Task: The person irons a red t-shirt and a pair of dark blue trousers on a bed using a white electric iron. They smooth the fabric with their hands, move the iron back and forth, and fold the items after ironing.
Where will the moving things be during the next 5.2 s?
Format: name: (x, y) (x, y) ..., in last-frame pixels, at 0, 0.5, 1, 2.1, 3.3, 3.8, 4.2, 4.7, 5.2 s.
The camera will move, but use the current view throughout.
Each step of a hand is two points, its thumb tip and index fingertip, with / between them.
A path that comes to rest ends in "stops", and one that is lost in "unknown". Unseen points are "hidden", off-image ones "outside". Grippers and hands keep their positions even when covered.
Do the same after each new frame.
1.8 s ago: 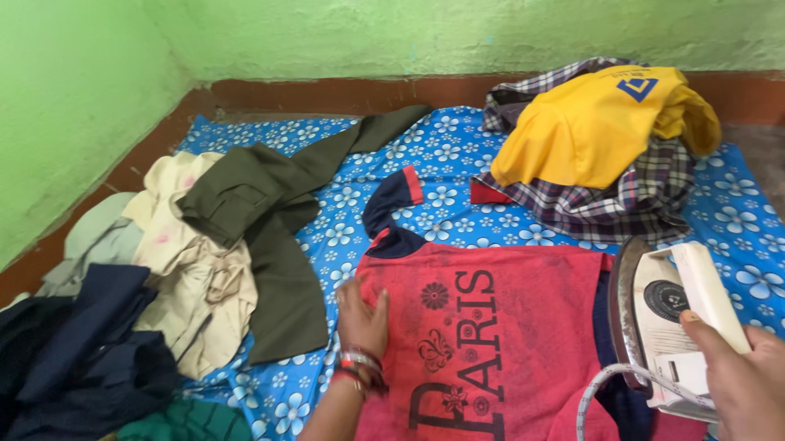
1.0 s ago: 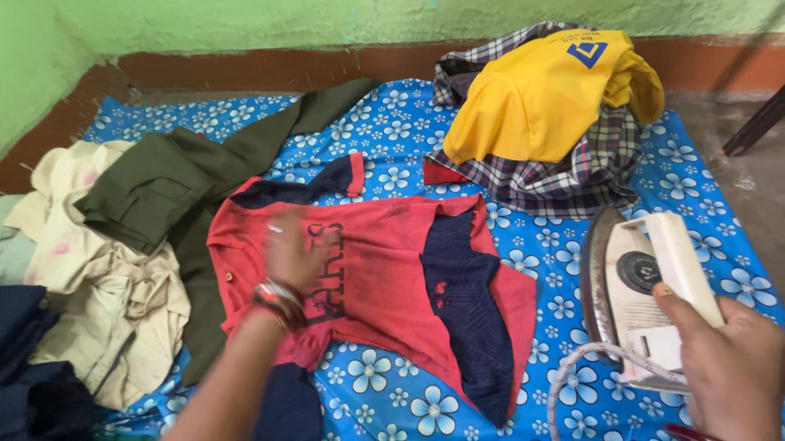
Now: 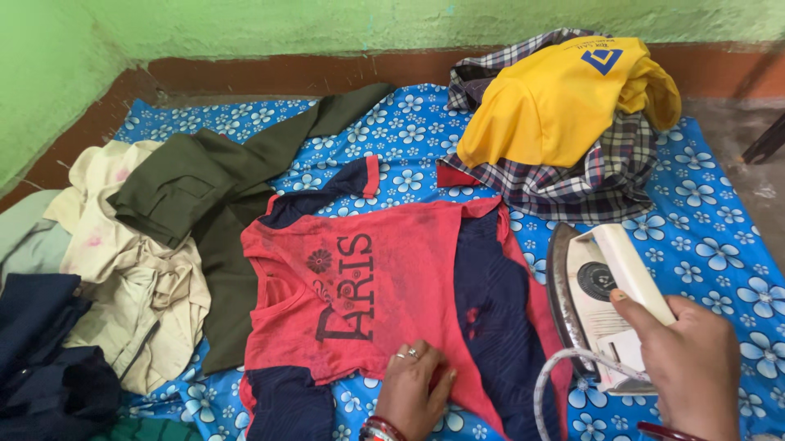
white electric iron: (606, 306) (615, 303) (630, 306) (434, 311) (527, 301) (433, 331) (475, 308) (484, 298) (501, 298)
red and navy PARIS t-shirt: (392, 288) (387, 291) (391, 302) (391, 302) (391, 302) (391, 302) (391, 302) (392, 315) (376, 328)
left hand: (452, 369)/(441, 363) (528, 278)/(522, 249) (552, 251)/(539, 212) (434, 405)/(376, 327) (417, 384)/(376, 331) (415, 380)/(379, 329) (382, 383)/(340, 341) outside/(258, 414) outside
right hand: (615, 296)/(626, 308) (627, 297)/(633, 308) (645, 300)/(649, 306) (442, 321)/(468, 315) (529, 302)/(552, 309) (438, 333)/(458, 335) (477, 308)/(500, 310) (489, 300)/(506, 298) (506, 297)/(527, 303)

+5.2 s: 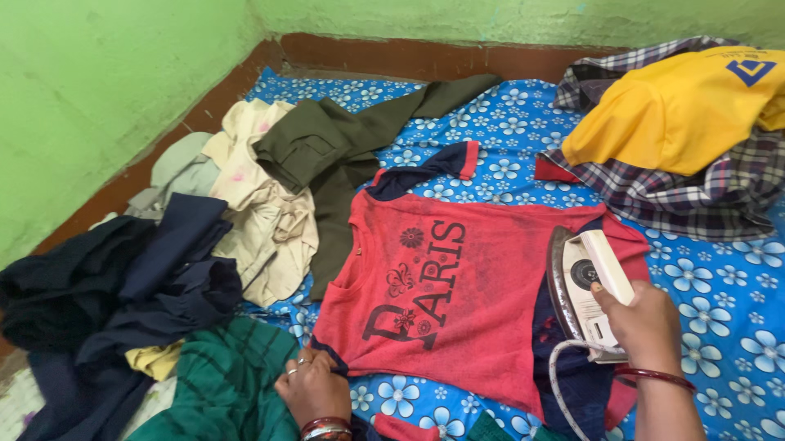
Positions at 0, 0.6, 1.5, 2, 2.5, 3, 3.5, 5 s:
white electric iron: (587, 290) (632, 287) (518, 291) (518, 288) (491, 292) (477, 299) (574, 285) (436, 311)
left hand: (330, 371)/(332, 358) (551, 412)/(560, 398) (420, 354)/(364, 303) (416, 332)/(371, 303) (432, 326)/(399, 283) (428, 322)/(396, 285) (428, 322)/(396, 284) (396, 314)/(374, 286)
right hand: (594, 289)/(613, 301) (641, 284)/(661, 291) (525, 292)/(544, 296) (521, 290)/(541, 290) (499, 294)/(518, 297) (486, 301)/(506, 302) (579, 283)/(597, 291) (445, 319)/(455, 308)

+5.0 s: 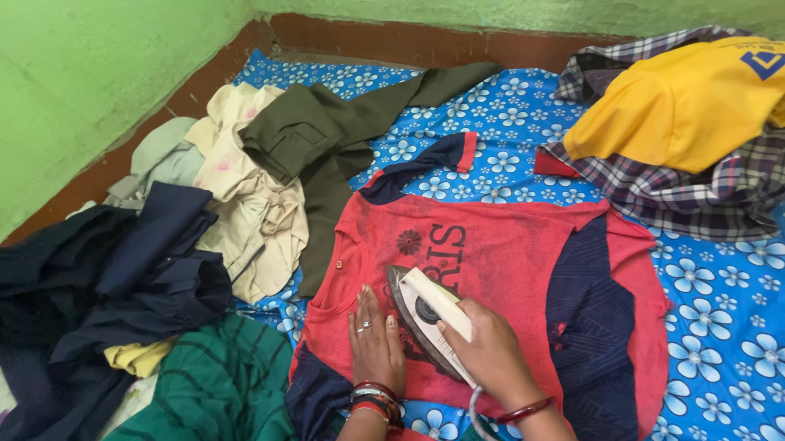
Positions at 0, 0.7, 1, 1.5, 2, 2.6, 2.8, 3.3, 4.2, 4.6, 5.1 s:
white electric iron: (432, 316) (427, 295) (483, 268) (504, 269) (531, 272) (539, 280) (538, 281) (502, 291) (498, 295) (462, 299) (553, 283)
left hand: (390, 319)/(367, 288) (410, 322)/(381, 292) (415, 326)/(382, 293) (415, 326)/(382, 293) (415, 326)/(382, 293) (413, 327)/(380, 294) (413, 329)/(381, 296) (415, 328)/(380, 295) (413, 323)/(382, 293) (420, 329)/(380, 295) (424, 328)/(380, 293)
right hand: (441, 325)/(451, 313) (457, 333)/(438, 279) (501, 303)/(496, 253) (523, 309)/(519, 250) (540, 316)/(551, 250) (538, 321)/(561, 252) (540, 319)/(565, 250) (509, 304)/(522, 284) (513, 306)/(525, 286) (479, 310)/(488, 288) (563, 291)/(580, 279)

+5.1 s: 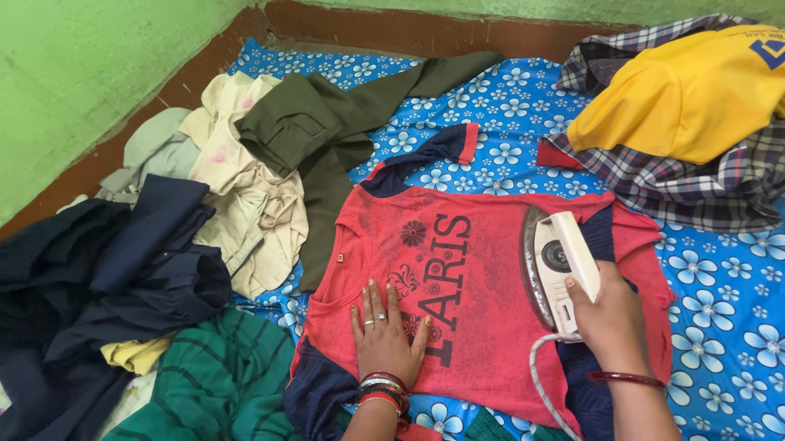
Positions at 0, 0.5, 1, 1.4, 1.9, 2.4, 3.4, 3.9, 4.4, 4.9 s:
white electric iron: (559, 272) (478, 302) (509, 278) (578, 284) (572, 313) (646, 303) (709, 329) (723, 336) stops
left hand: (429, 319)/(384, 283) (423, 316)/(386, 283) (426, 319)/(386, 283) (425, 319)/(385, 281) (425, 318)/(385, 281) (425, 318)/(386, 281) (425, 318)/(395, 281) (611, 308)/(615, 269) (605, 259)/(593, 252) (623, 231)/(619, 228)
right hand: (570, 281)/(587, 268) (492, 311)/(500, 293) (524, 287)/(537, 272) (584, 291)/(601, 287) (578, 313)/(609, 319) (654, 302)/(678, 313) (720, 320)/(733, 342) (732, 325)/(749, 355) (731, 323)/(744, 351) (737, 324)/(750, 354)

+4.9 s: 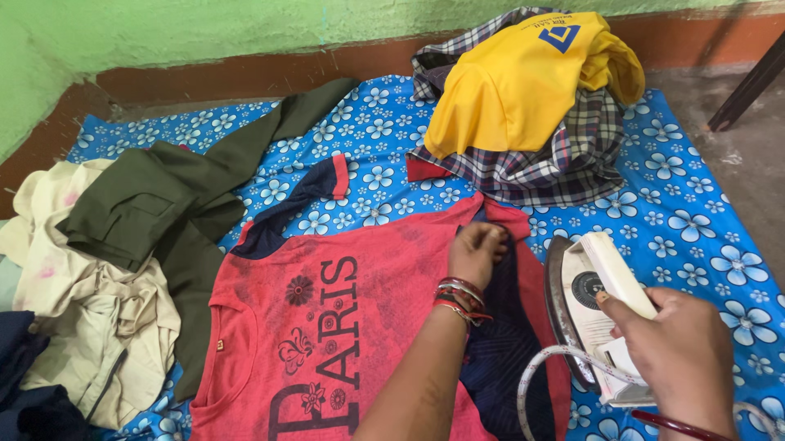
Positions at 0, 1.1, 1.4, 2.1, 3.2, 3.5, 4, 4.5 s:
white electric iron: (597, 312) (526, 293) (497, 311) (559, 322) (454, 322) (480, 328) (524, 314) (485, 329)
red and navy PARIS t-shirt: (380, 325) (389, 302) stops
left hand: (499, 229)/(497, 227) (415, 357)/(382, 318) (417, 358)/(383, 317) (417, 361)/(383, 318) (409, 370)/(384, 322) (409, 370)/(384, 322) (408, 367)/(385, 322) (418, 362)/(382, 320)
right hand: (602, 303)/(624, 327) (526, 291)/(553, 296) (500, 308)/(519, 310) (547, 304)/(569, 326) (451, 313)/(468, 324) (466, 308)/(488, 313) (520, 300)/(547, 305) (480, 312)/(500, 322)

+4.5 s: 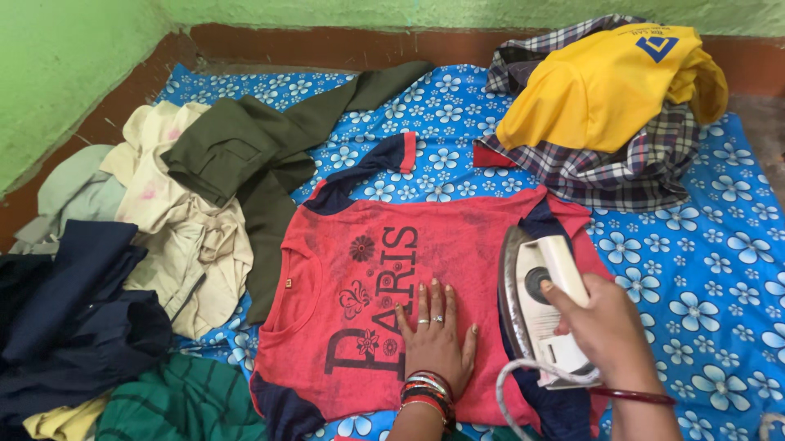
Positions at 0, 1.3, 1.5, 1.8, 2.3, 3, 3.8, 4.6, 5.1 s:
white electric iron: (546, 304) (495, 293) (479, 260) (489, 287) (490, 295) (500, 290) (506, 281) (370, 338) (448, 340)
left hand: (474, 324)/(445, 282) (463, 317)/(442, 284) (463, 317)/(442, 284) (462, 316)/(441, 283) (471, 326)/(439, 287) (350, 372)/(316, 323) (348, 417)/(309, 331) (354, 405)/(315, 325) (353, 398)/(313, 323)
right hand: (546, 287)/(560, 300) (509, 337)/(506, 259) (497, 290)/(496, 237) (504, 333)/(499, 254) (492, 304)/(514, 279) (505, 296)/(526, 278) (515, 285)/(534, 266) (377, 341)/(393, 324) (453, 345)/(477, 330)

